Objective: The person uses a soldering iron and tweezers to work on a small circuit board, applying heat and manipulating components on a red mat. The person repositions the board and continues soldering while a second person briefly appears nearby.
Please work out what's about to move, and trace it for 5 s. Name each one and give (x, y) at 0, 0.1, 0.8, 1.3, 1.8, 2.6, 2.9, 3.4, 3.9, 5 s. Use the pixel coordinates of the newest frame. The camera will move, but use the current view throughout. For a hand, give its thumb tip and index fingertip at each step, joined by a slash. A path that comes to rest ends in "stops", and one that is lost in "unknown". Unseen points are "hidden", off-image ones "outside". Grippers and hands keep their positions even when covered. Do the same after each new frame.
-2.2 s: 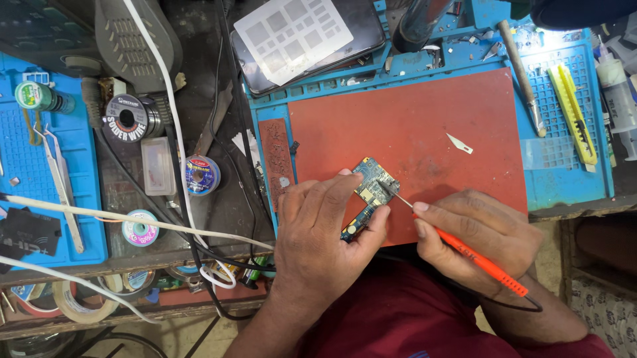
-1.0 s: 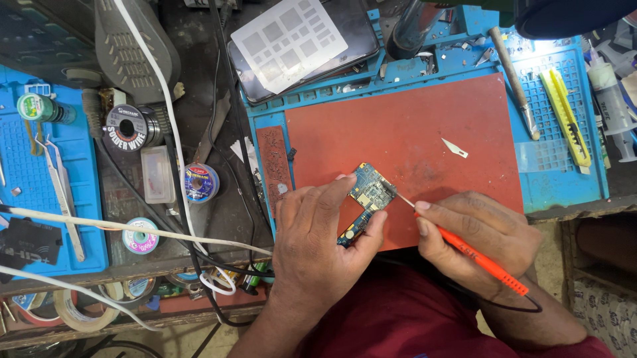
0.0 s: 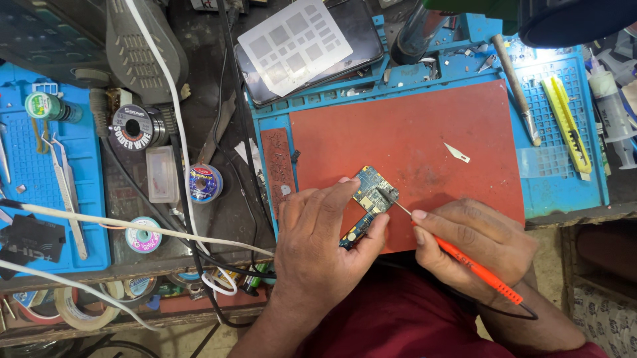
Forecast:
small L-shaped circuit board: (369, 200) (369, 201) (369, 201) (369, 202) (369, 202) (371, 202) (371, 202) (372, 201) (371, 201) (389, 197)
orange-handled soldering iron: (453, 252) (457, 252) (456, 252) (459, 248) (458, 252) (460, 248) (461, 246) (458, 249) (460, 246) (481, 248)
left hand: (382, 221)/(354, 182) (382, 221)/(354, 183) (383, 221)/(356, 185) (382, 222)/(355, 185) (383, 222)/(355, 185) (383, 222)/(356, 186) (384, 221)/(357, 184) (384, 221)/(357, 184) (384, 221)/(357, 186) (393, 222)/(362, 168)
right hand: (418, 221)/(423, 208) (416, 223)/(421, 211) (418, 222)/(423, 210) (419, 220)/(424, 208) (418, 225)/(423, 213) (420, 223)/(425, 211) (423, 218)/(428, 206) (420, 219)/(425, 207) (420, 220)/(424, 210) (449, 226)/(452, 209)

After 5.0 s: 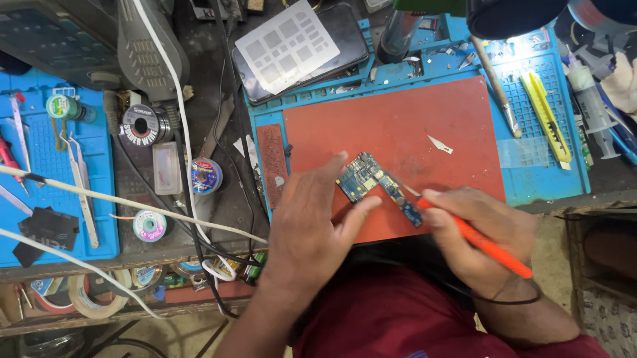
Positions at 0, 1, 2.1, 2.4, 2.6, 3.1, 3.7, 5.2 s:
orange-handled soldering iron: (462, 228) (423, 226) (419, 224) (420, 222) (421, 222) (419, 225) (422, 222) (432, 222)
left hand: (378, 204)/(345, 151) (365, 210)/(334, 185) (364, 211)/(334, 197) (364, 211)/(334, 196) (364, 211)/(334, 196) (365, 210)/(334, 195) (364, 211)/(335, 183) (374, 213)/(343, 207)
right hand: (432, 208)/(435, 191) (392, 207)/(396, 194) (390, 203)/(391, 188) (390, 205)/(391, 190) (390, 205)/(391, 190) (390, 204)/(393, 189) (392, 200)/(395, 189) (400, 202)/(404, 189)

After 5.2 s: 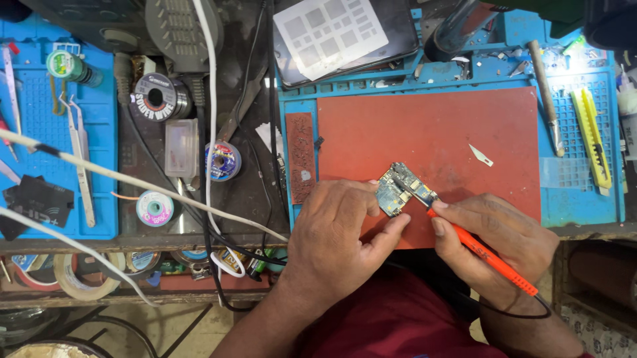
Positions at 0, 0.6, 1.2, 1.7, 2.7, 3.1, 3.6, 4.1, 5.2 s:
small L-shaped circuit board: (401, 186) (405, 191) (410, 195) (411, 199) (413, 202) (413, 205) (414, 206) (415, 208) (407, 223)
orange-handled soldering iron: (467, 239) (469, 244) (467, 249) (471, 251) (481, 261) (480, 260) (486, 264) (487, 262) (465, 280)
left hand: (402, 222)/(371, 212) (406, 226)/(377, 214) (408, 230)/(379, 220) (412, 233)/(383, 221) (415, 237)/(386, 225) (413, 238)/(386, 220) (416, 240)/(388, 224) (417, 241)/(386, 232) (402, 254)/(376, 240)
right hand: (432, 213)/(439, 200) (435, 218)/(443, 205) (435, 226)/(442, 211) (439, 228)/(447, 213) (448, 233)/(454, 221) (447, 234)/(453, 222) (450, 237)/(456, 224) (452, 236)/(458, 221) (437, 253)/(441, 242)

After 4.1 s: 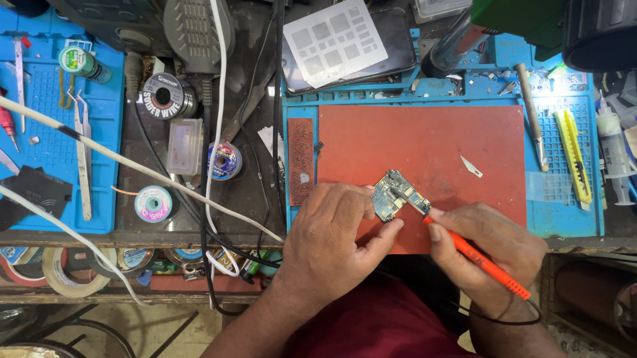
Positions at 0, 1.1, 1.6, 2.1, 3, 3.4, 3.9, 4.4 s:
small L-shaped circuit board: (396, 192) (388, 207) stops
orange-handled soldering iron: (463, 246) (442, 264) (446, 262) (447, 261) (443, 258) (442, 255) (437, 262) (442, 263)
left hand: (397, 226)/(367, 214) (382, 239)/(357, 222) (385, 239)/(357, 227) (385, 240)/(360, 221) (386, 241)/(358, 230) stops
right hand: (430, 222)/(436, 207) (416, 239)/(420, 227) (417, 240)/(420, 226) (417, 240)/(420, 226) (414, 237)/(417, 219) (413, 238)/(417, 217) (411, 241)/(415, 220) (412, 240)/(416, 225)

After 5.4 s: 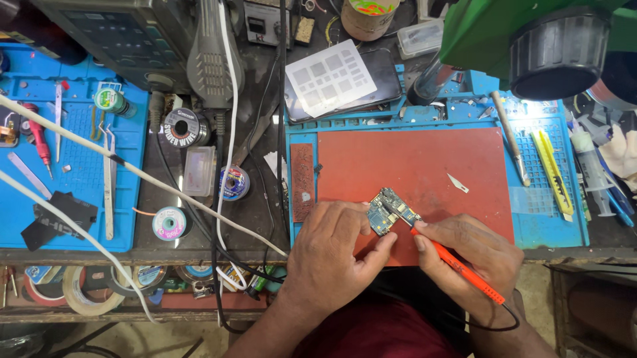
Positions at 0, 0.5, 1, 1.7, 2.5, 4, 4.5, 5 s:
small L-shaped circuit board: (390, 209) (389, 209) (390, 209) (390, 208) (390, 227) (405, 202) (400, 189) (395, 184)
orange-handled soldering iron: (445, 256) (444, 254) (448, 256) (450, 256) (490, 259) (499, 279) (472, 261) (462, 256)
left hand: (389, 238)/(363, 227) (390, 240)/(364, 229) (389, 238)/(363, 229) (391, 238)/(365, 228) (399, 239)/(398, 179) (409, 228)/(410, 184) (399, 214)/(403, 172) (394, 210)/(395, 165)
right hand: (416, 236)/(421, 220) (416, 237)/(420, 221) (420, 236)/(424, 224) (424, 237)/(429, 225) (468, 238)/(466, 227) (467, 257)/(470, 240) (441, 239)/(447, 224) (433, 235)/(440, 219)

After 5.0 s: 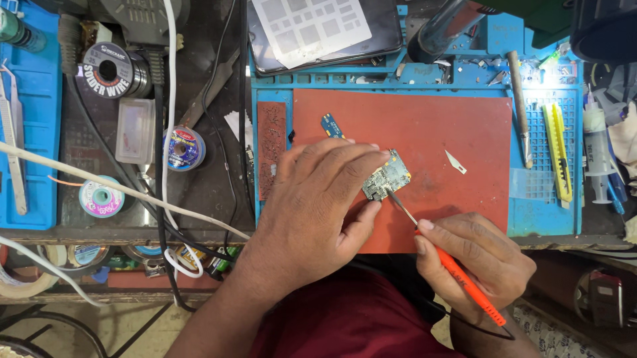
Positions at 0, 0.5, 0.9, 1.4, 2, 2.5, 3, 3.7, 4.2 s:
small L-shaped circuit board: (379, 176) (376, 173) (375, 170) (375, 167) (375, 165) stops
orange-handled soldering iron: (447, 260) (455, 258) (450, 252) (455, 245) (454, 242) (448, 242) (456, 240) (450, 243) (454, 245)
left hand: (375, 207)/(382, 154) (372, 204)/(379, 149) (371, 202)/(376, 147) (371, 199)/(377, 145) (371, 197)/(376, 142) (371, 195)/(376, 140) stops
right hand: (417, 232)/(427, 217) (424, 226)/(433, 211) (421, 217)/(427, 205) stops

